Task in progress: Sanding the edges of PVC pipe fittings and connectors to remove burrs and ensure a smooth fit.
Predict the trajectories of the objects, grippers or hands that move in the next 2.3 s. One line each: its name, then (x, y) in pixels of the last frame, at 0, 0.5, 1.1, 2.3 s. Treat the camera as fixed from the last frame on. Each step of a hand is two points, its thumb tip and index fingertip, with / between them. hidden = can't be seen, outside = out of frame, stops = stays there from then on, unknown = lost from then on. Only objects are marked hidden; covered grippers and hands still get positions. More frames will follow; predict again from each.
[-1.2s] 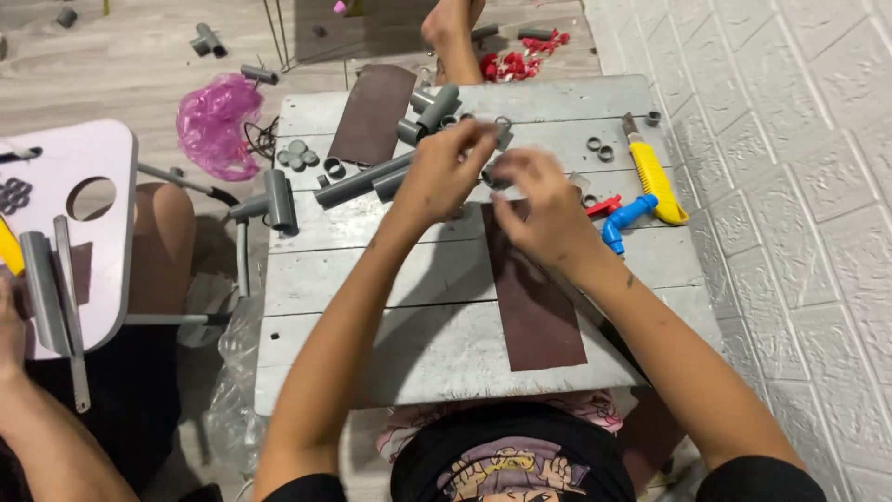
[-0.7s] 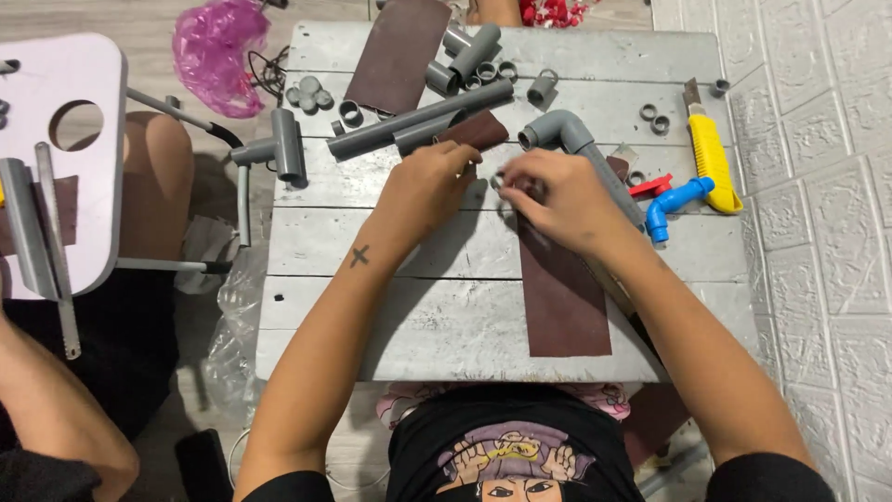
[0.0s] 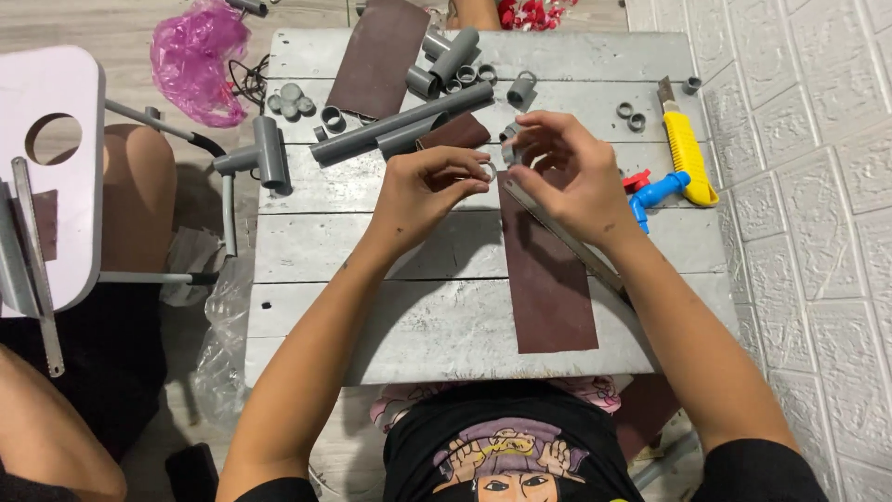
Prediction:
small gray PVC ring: (488, 172) (498, 197) (508, 209) (521, 208)
short gray PVC connector: (510, 151) (520, 196) (527, 210) (533, 209)
left hand: (487, 186)/(484, 177) (509, 219)/(508, 180) (509, 221)/(510, 190) (521, 199)/(522, 183)
right hand: (506, 172)/(519, 118) (519, 204)/(521, 186) (524, 220)/(525, 200) (526, 196)/(522, 191)

